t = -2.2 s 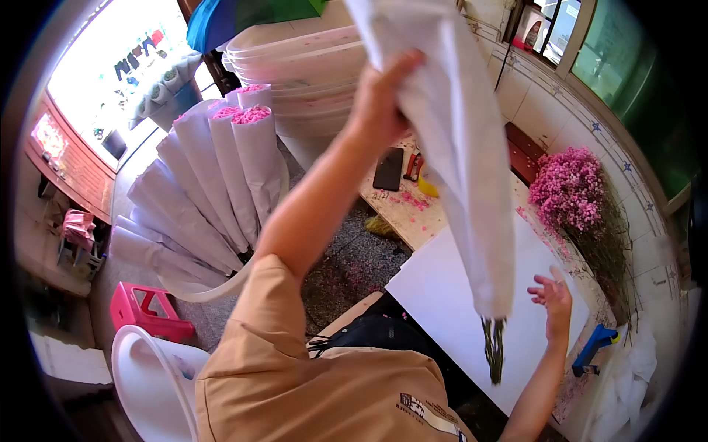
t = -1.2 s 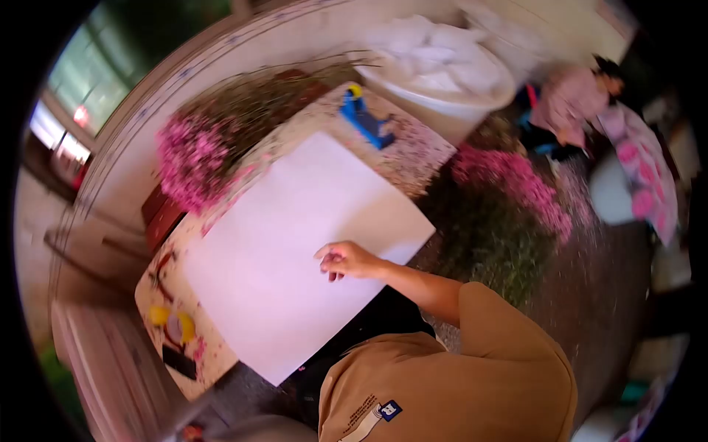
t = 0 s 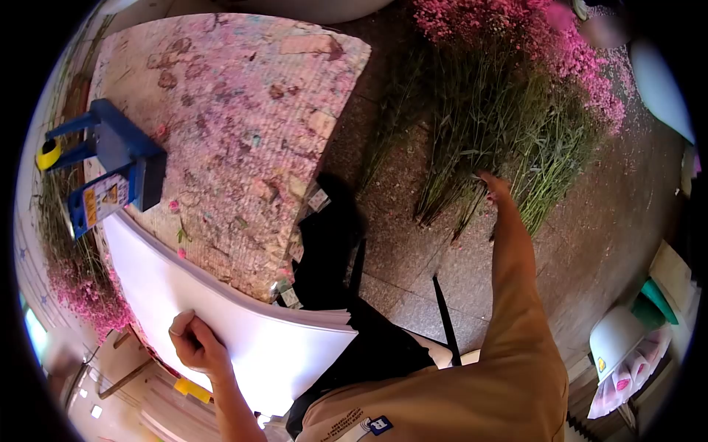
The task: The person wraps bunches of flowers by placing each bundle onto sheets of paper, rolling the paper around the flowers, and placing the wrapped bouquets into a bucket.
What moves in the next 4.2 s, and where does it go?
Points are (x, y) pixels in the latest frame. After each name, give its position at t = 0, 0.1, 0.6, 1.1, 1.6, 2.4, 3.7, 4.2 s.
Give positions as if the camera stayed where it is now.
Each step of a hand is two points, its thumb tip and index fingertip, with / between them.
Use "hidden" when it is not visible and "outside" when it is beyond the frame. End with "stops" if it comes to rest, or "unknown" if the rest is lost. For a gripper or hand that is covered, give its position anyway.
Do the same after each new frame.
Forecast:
bunch of pink flowers with long green stems: (487, 116) (487, 116) (554, 118) hidden (225, 342) (208, 347) (203, 422) (203, 405)
large white wrapping paper sheet: (227, 337) (227, 337) (227, 337) (227, 337) (227, 337) (227, 337) (206, 316) (221, 280)
left hand: (190, 318)/(189, 312) (191, 317)/(190, 312) (227, 365)/(219, 357) outside (295, 400)/(281, 397) (286, 436)/(282, 408) outside (210, 429)/(196, 427)
right hand: (479, 173)/(490, 178) (475, 173)/(481, 177) (587, 111)/(562, 102) unknown

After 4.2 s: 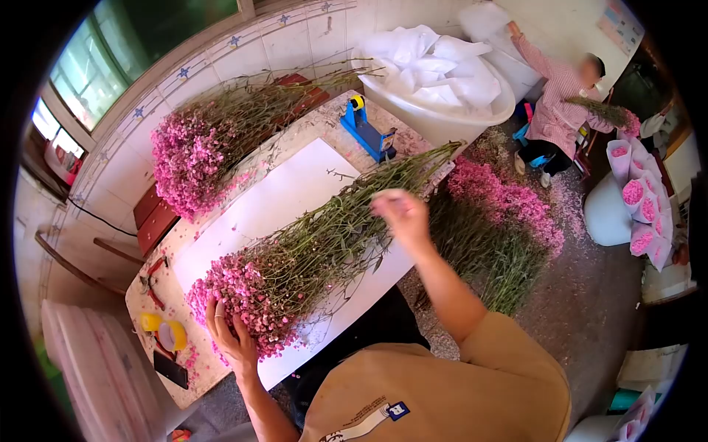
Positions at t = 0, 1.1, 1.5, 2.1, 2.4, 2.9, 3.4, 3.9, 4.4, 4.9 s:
bunch of pink flowers with long green stems: (304, 256) (321, 235) (316, 236) (319, 237) (321, 236) (317, 244) (319, 241) (289, 268) (266, 277) (238, 336)
left hand: (234, 315)/(222, 300) (202, 265)/(199, 248) (260, 229)/(263, 208) (386, 219)/(393, 213) (394, 241)/(401, 235) (385, 229)/(396, 203) (378, 233)/(377, 222) (364, 250)/(375, 222) (289, 361)/(298, 347) (233, 354)/(243, 330)
right hand: (380, 202)/(378, 199) (434, 181)/(429, 182) (430, 180)/(426, 182) (432, 180)/(427, 183) (434, 166)/(432, 167) (451, 166)/(443, 153) (451, 163)/(443, 145) (435, 154)/(424, 153) (312, 160)/(317, 171) (203, 322)/(207, 302)

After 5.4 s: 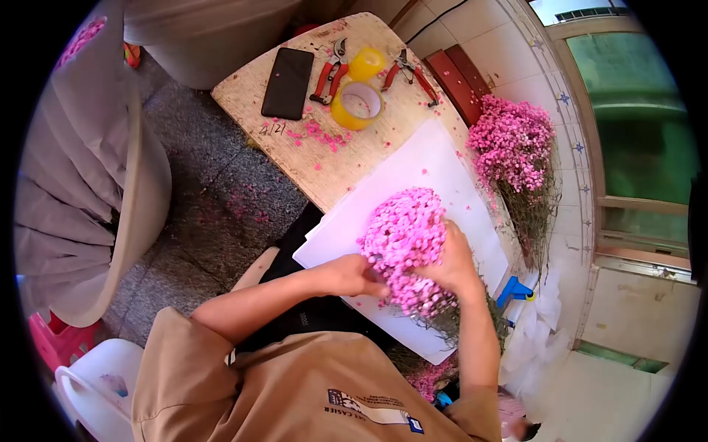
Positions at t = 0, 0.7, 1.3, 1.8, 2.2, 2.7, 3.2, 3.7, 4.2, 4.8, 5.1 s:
bunch of pink flowers with long green stems: (418, 260) (416, 269) (387, 257) (410, 256) (427, 299) (455, 266) (452, 260) (450, 254) hidden hidden hidden
large white wrapping paper sheet: (407, 238) (403, 239) (409, 242) (411, 236) (404, 254) (385, 267) (393, 251) (385, 254) (379, 259) (394, 252) (400, 241)
left hand: (392, 293)/(392, 279) (369, 324)/(373, 315) (357, 315)/(356, 307) (376, 293)/(388, 276) (395, 280)/(406, 268) (430, 224)/(423, 218) (405, 257)/(465, 247) (405, 249)/(452, 228) (416, 253)/(437, 228) (428, 244)/(465, 232) (440, 233)/(455, 220)
right hand: (414, 268)/(434, 214) (417, 267)/(425, 218) (390, 263)/(403, 211) (400, 245)/(410, 194) (423, 264)/(430, 226) (417, 294)/(458, 251) (437, 274)/(466, 229) (434, 299)/(459, 258) (441, 291)/(449, 259) (449, 289)/(480, 258) (457, 284)/(469, 254)

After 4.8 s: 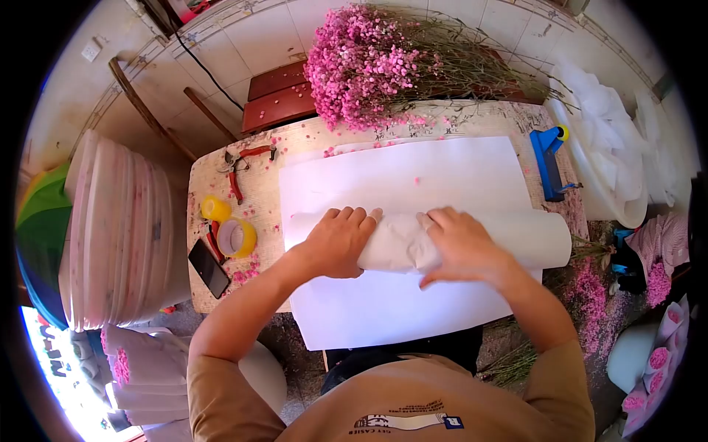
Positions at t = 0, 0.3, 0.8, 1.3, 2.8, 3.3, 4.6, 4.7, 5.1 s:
large white wrapping paper sheet: (420, 240) (423, 225) (426, 218) (425, 259) (390, 303) (392, 301) (407, 272) stops
left hand: (357, 265)/(377, 215) (359, 244)/(378, 201) (359, 231)/(368, 191) (368, 274)/(372, 245) (396, 331)/(385, 298) (379, 320)/(383, 295) (385, 302)/(372, 267) stops
right hand: (429, 267)/(424, 210) (436, 252)/(426, 208) (434, 243)/(418, 195) (446, 264)/(435, 235) (428, 329)/(408, 259) (422, 315)/(403, 261) (497, 289)/(497, 263) (500, 280)/(503, 244) (494, 271)/(495, 244)

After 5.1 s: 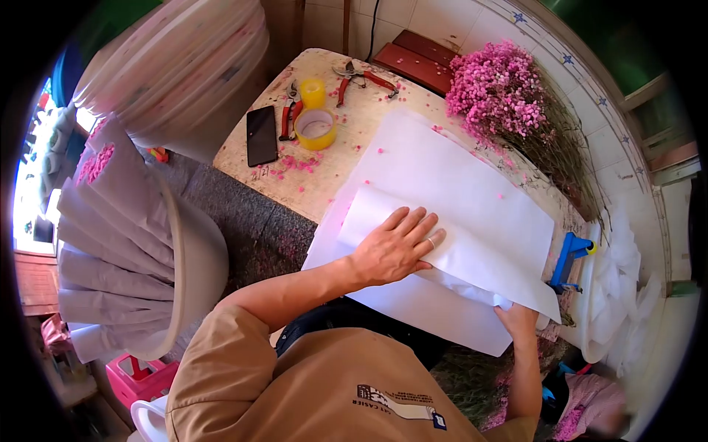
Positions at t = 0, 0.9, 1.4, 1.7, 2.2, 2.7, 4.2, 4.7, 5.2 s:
bunch of pink flowers with long green stems: hidden hidden hidden hidden hidden (469, 262) (498, 275) (461, 262) (452, 255)
large white wrapping paper sheet: (451, 254) (470, 264) (498, 277) (497, 276) (493, 274) (473, 265) (500, 278) (464, 263) (458, 257)
left hand: (427, 267)/(443, 232) (412, 277)/(449, 231) (414, 278)/(456, 237) (412, 277)/(459, 237) (411, 274)/(456, 237) (412, 275)/(452, 235) (451, 250)/(458, 224) (359, 211)/(355, 215) (360, 202)/(359, 212)
right hand: (497, 304)/(510, 283) (503, 331)/(520, 305) (587, 286)/(584, 284) (587, 269)/(582, 275) (568, 294)/(568, 298) (455, 269)/(449, 284) (571, 293)/(566, 298) (542, 282)/(532, 286) (383, 236)/(407, 247)

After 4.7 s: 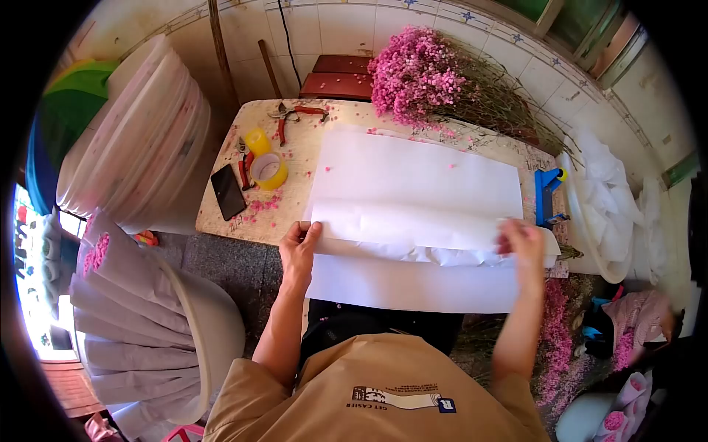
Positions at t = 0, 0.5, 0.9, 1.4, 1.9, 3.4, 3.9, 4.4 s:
bunch of pink flowers with long green stems: (426, 234) (412, 231) (441, 230) (471, 234) (448, 212) (458, 226) (453, 201) (443, 224)
large white wrapping paper sheet: (429, 234) (417, 230) (444, 231) (467, 235) (443, 209) (438, 215) (437, 194) (424, 220)
left hand: (319, 224)/(319, 229) (318, 216)/(321, 224) (315, 221)/(318, 229) (415, 251)/(433, 205) (394, 210)/(408, 183) (481, 248)/(506, 225) (481, 218)/(508, 222) (493, 253)/(509, 225)
right hand: (507, 221)/(502, 229) (347, 237)/(371, 239) (351, 225)/(369, 197) (466, 259)/(461, 215) (464, 237)/(461, 200) (507, 251)/(513, 231) (513, 233)/(519, 211) (509, 260)/(511, 243)

